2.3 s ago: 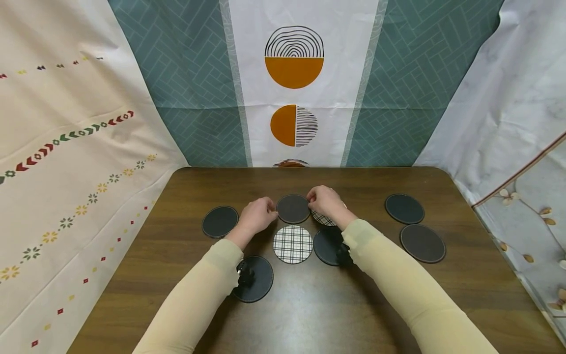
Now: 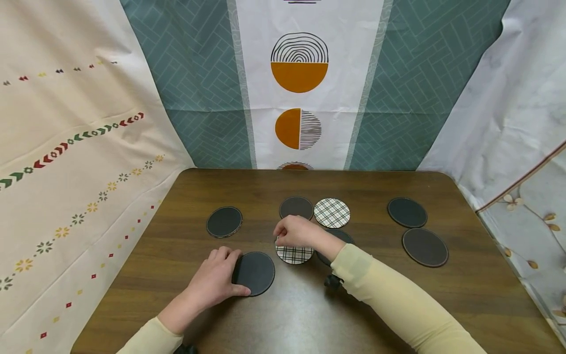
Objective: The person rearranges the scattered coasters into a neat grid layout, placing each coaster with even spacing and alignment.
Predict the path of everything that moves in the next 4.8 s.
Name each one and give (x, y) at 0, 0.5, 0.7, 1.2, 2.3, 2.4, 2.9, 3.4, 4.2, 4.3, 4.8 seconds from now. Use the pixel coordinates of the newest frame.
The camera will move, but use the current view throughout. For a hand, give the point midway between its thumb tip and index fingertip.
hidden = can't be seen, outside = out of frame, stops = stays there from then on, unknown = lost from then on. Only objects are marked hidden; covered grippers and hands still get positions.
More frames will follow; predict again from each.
black round coaster: (254, 273) (253, 268) (253, 266) (252, 264) (252, 255) (252, 251) (254, 239) stops
left hand: (242, 275) (237, 272) (236, 271) (234, 272) (234, 261) (234, 255) (237, 240) (239, 239) (241, 243) stops
right hand: (272, 242) (263, 250) (263, 253) (264, 255) (263, 242) (264, 238) (266, 228) stops

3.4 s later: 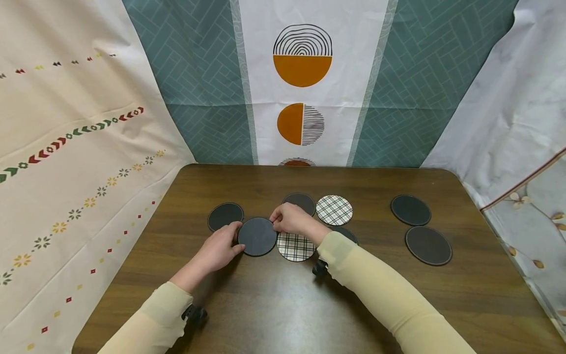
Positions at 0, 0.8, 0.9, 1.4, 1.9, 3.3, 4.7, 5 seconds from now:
left hand: (240, 236) (242, 241) (243, 242) (243, 242) (242, 242) (212, 222) (207, 223) (208, 223)
right hand: (269, 226) (270, 226) (269, 227) (270, 227) (270, 227) (260, 214) (239, 215) (238, 217)

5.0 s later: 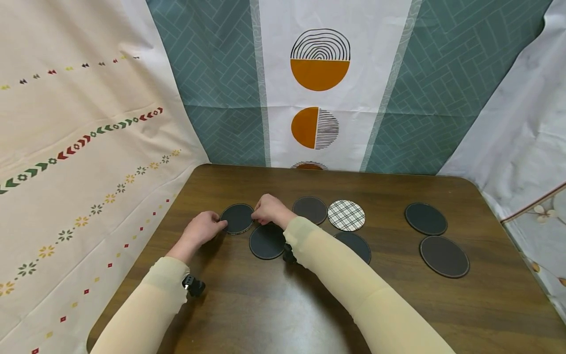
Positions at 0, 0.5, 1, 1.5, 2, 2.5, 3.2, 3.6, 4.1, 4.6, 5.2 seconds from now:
black round coaster: (237, 218) (236, 217) (237, 214) (250, 206) (269, 200) (274, 204) stops
left hand: (220, 222) (218, 223) (220, 221) (233, 212) (250, 205) (256, 206) (258, 210) stops
right hand: (250, 218) (249, 219) (250, 211) (263, 202) (283, 197) (288, 200) stops

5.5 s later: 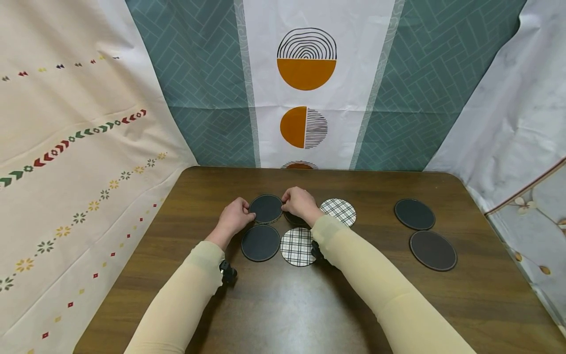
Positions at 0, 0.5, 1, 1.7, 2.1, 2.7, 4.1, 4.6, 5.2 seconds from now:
left hand: (248, 213) (247, 212) (252, 207) (283, 205) (303, 206) (333, 214) (396, 240) (406, 244) (408, 244)
right hand: (279, 205) (279, 204) (293, 200) (331, 209) (354, 216) (389, 230) (455, 243) (458, 244) (453, 245)

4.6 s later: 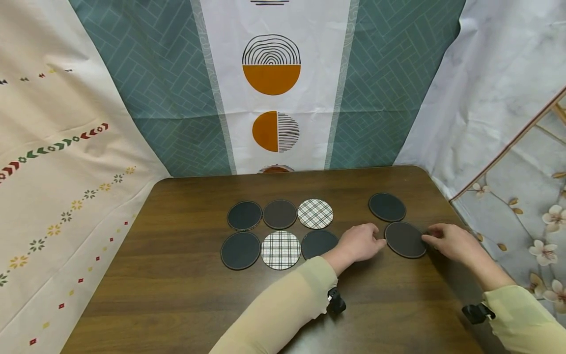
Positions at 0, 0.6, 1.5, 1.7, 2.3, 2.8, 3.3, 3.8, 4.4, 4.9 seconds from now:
brown round coaster: (406, 239) (406, 239) (402, 240) (401, 240) (401, 242) (400, 243) (401, 239) (394, 239) (377, 236) (368, 238)
left hand: (379, 237) (382, 237) (382, 238) (382, 239) (380, 240) (381, 241) (379, 239) (370, 234) (354, 236) (345, 238)
right hand: (426, 232) (422, 234) (418, 237) (417, 238) (419, 241) (417, 245) (420, 238) (413, 235) (394, 233) (384, 233)

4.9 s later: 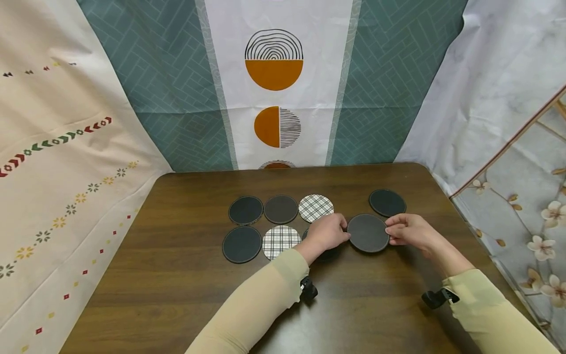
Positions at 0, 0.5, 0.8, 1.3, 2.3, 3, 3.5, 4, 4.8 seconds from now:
left hand: (345, 233) (341, 235) (341, 235) (340, 235) (339, 237) (339, 237) (339, 236) (341, 229) (355, 208)
right hand: (384, 229) (379, 230) (379, 230) (377, 234) (377, 235) (377, 235) (377, 235) (384, 229) (403, 206)

